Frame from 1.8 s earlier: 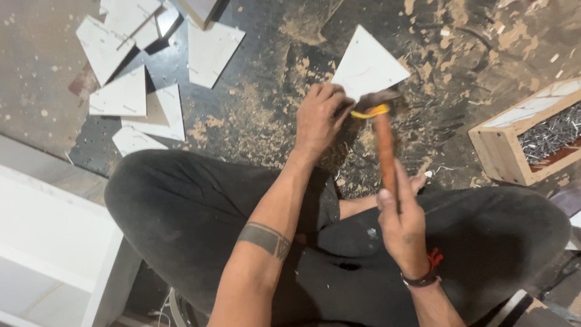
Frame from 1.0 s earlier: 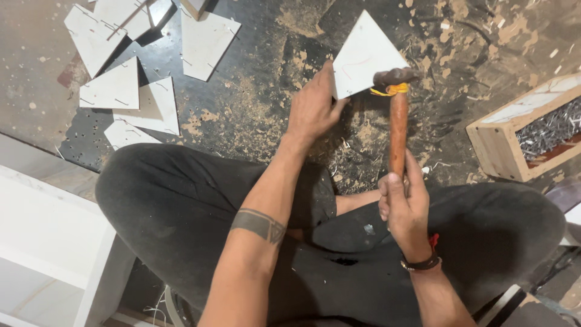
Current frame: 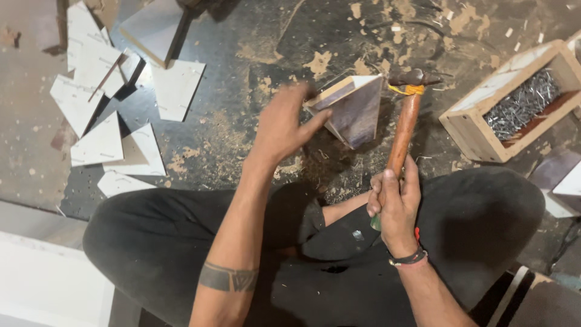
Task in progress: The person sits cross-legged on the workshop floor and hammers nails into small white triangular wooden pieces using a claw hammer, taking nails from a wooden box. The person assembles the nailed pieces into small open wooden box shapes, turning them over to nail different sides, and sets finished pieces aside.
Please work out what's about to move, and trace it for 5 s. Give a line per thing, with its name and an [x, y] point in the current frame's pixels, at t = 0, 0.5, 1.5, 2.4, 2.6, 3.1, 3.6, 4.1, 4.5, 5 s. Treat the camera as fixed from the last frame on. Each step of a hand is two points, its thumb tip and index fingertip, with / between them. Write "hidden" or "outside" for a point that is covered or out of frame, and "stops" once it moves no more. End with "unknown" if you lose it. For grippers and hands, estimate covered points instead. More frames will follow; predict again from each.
hammer with wooden handle and yellow band: [403, 134] [374, 134] [339, 121] [377, 120] [369, 123] [365, 132] [328, 125] [346, 113] [323, 126] [328, 134]
small tapered white wooden box: [350, 109] [300, 77] [287, 74] [293, 89] [301, 94] [286, 90] [262, 80] [267, 78] stops
left hand: [330, 117]/[317, 100] [304, 96]/[281, 95] [296, 87]/[274, 78] [285, 72]/[253, 61] [323, 59]/[299, 49] [319, 48]/[293, 60] [282, 44]/[265, 37] [282, 36]/[271, 31] stops
right hand: [389, 171]/[398, 149] [367, 168]/[369, 148] [335, 151]/[333, 141] [365, 151]/[362, 142] [360, 154]/[355, 143] [358, 169]/[361, 149] [337, 160]/[342, 135] [347, 153]/[349, 134] [334, 162]/[336, 151] [334, 159]/[336, 156]

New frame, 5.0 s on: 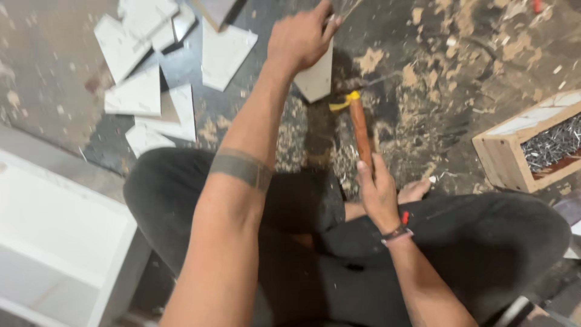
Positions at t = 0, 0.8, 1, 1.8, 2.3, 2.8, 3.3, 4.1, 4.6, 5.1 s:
hammer with wooden handle and yellow band: [360, 134] [379, 132] [378, 133] [427, 132] [395, 124] [397, 125] [387, 131] [379, 123] [392, 115] [423, 120]
small tapered white wooden box: [312, 65] [329, 83] [335, 88] [339, 85] [337, 84] [335, 83] [329, 74] [330, 69] stops
left hand: [336, 24]/[326, 18] [325, 67]/[315, 39] [330, 70]/[319, 38] [330, 65]/[327, 39] [328, 65]/[324, 40] [328, 63]/[322, 38] [318, 60]/[307, 35] [321, 53]/[308, 25] stops
right hand: [363, 159]/[363, 157] [370, 150]/[366, 147] [365, 151]/[365, 147] [395, 155]/[388, 148] [377, 147]/[377, 144] [373, 147]/[370, 148] [372, 155]/[367, 158] [373, 153]/[370, 157] [380, 148]/[376, 148] [390, 150]/[386, 153]

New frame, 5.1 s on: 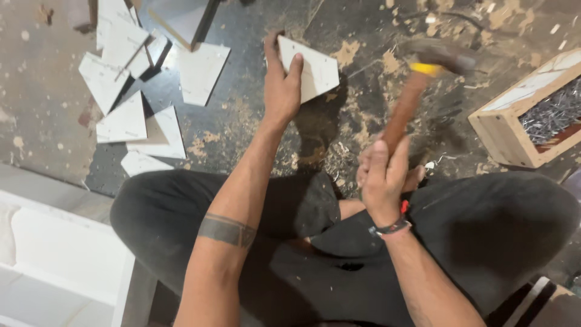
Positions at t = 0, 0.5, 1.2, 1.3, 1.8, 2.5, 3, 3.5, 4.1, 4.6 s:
hammer with wooden handle and yellow band: [404, 111] [402, 117] [356, 121] [367, 113] [366, 111] [350, 123] [363, 115] [325, 137] [333, 130] [338, 129]
left hand: [297, 56]/[277, 30] [300, 56]/[280, 30] [301, 57]/[280, 29] [301, 59]/[282, 31] [302, 57]/[282, 30] [298, 58]/[275, 29] [299, 54]/[267, 34] [270, 57]/[271, 38] [294, 115]/[291, 88] [293, 110]/[297, 93]
right hand: [374, 146]/[371, 149] [365, 144]/[367, 136] [356, 147]/[357, 153] [364, 144]/[362, 150] [363, 144]/[361, 147] [345, 146]/[346, 152] [349, 141]/[349, 137] [328, 164]/[331, 161] [335, 157]/[332, 160] [341, 158]/[345, 159]

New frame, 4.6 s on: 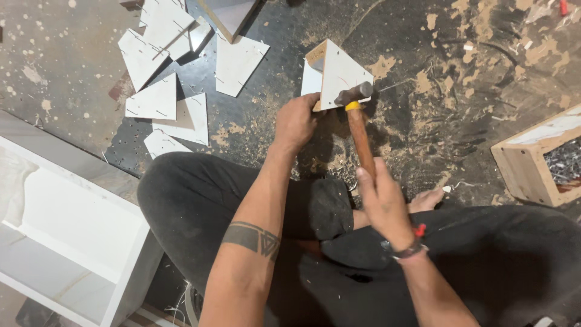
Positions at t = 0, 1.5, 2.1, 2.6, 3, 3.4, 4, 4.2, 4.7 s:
hammer with wooden handle and yellow band: [361, 142] [359, 140] [386, 140] [393, 140] [362, 141] [358, 148] [386, 139] [375, 141] [371, 143]
small tapered white wooden box: [334, 76] [334, 76] [334, 76] [336, 77] [335, 79] [335, 80] [336, 81] [334, 84] [350, 127]
left hand: [317, 116]/[324, 100] [316, 114]/[325, 96] [315, 114]/[322, 97] [314, 115]/[322, 96] [316, 115]/[320, 103] [317, 116]/[321, 102] [327, 107]/[322, 92] [318, 109]/[315, 97] [318, 102]/[322, 63]
right hand: [361, 170]/[363, 172] [359, 169]/[363, 172] [374, 171]/[372, 174] [379, 172]/[376, 177] [364, 176]/[368, 178] [355, 176]/[365, 172] [373, 164]/[371, 172] [364, 165]/[362, 173] [365, 170]/[359, 174]

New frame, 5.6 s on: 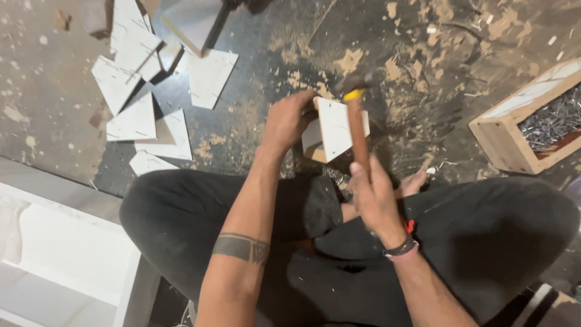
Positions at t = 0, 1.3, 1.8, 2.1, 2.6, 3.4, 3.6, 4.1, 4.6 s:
hammer with wooden handle and yellow band: [359, 138] [363, 145] [405, 138] [396, 140] [390, 138] [366, 139] [363, 136] [384, 134] [422, 140]
small tapered white wooden box: [334, 129] [338, 126] [344, 122] [340, 125] [325, 121] [322, 114] stops
left hand: [316, 111]/[316, 96] [315, 111]/[321, 97] [340, 106]/[333, 87] [341, 109]/[335, 87] [319, 102]/[324, 88] [305, 78]/[317, 80] [304, 79]/[317, 83] [303, 80]/[315, 82] [303, 79]/[313, 81]
right hand: [357, 168]/[355, 173] [360, 168]/[357, 179] [398, 155]/[384, 165] [392, 156]/[376, 166] [385, 157]/[372, 168] [362, 162]/[352, 171] [360, 169]/[353, 168] [366, 168]/[360, 169] [381, 172]/[375, 166]

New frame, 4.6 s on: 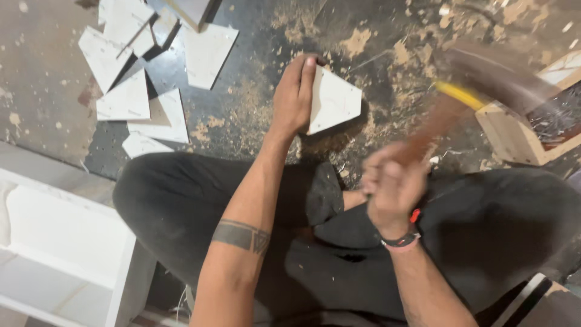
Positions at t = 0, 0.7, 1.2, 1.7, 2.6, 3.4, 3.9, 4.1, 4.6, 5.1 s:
hammer with wooden handle and yellow band: [431, 129] [349, 120] [366, 114] [385, 113] [380, 111] [347, 122] [351, 113] [383, 119] [357, 120] [413, 99]
small tapered white wooden box: [330, 99] [329, 99] [326, 105] [321, 106] [334, 75] [327, 45] [324, 47] [325, 47] [322, 48] [321, 49]
left hand: [309, 61]/[318, 63] [306, 62]/[320, 58] [323, 76]/[323, 63] [290, 63]/[280, 81] [326, 112]/[320, 45] [326, 80]/[319, 67] [325, 84]/[321, 72] [325, 82]/[322, 68] [324, 83]/[318, 65] [328, 75]/[319, 63]
right hand: [387, 161]/[380, 155] [356, 147]/[361, 154] [359, 141]/[360, 148] [375, 134]/[368, 145] [370, 133]/[362, 143] [345, 148]/[347, 150] [344, 146]/[349, 148] [362, 156]/[359, 158] [351, 147]/[353, 155] [394, 138]/[380, 140]

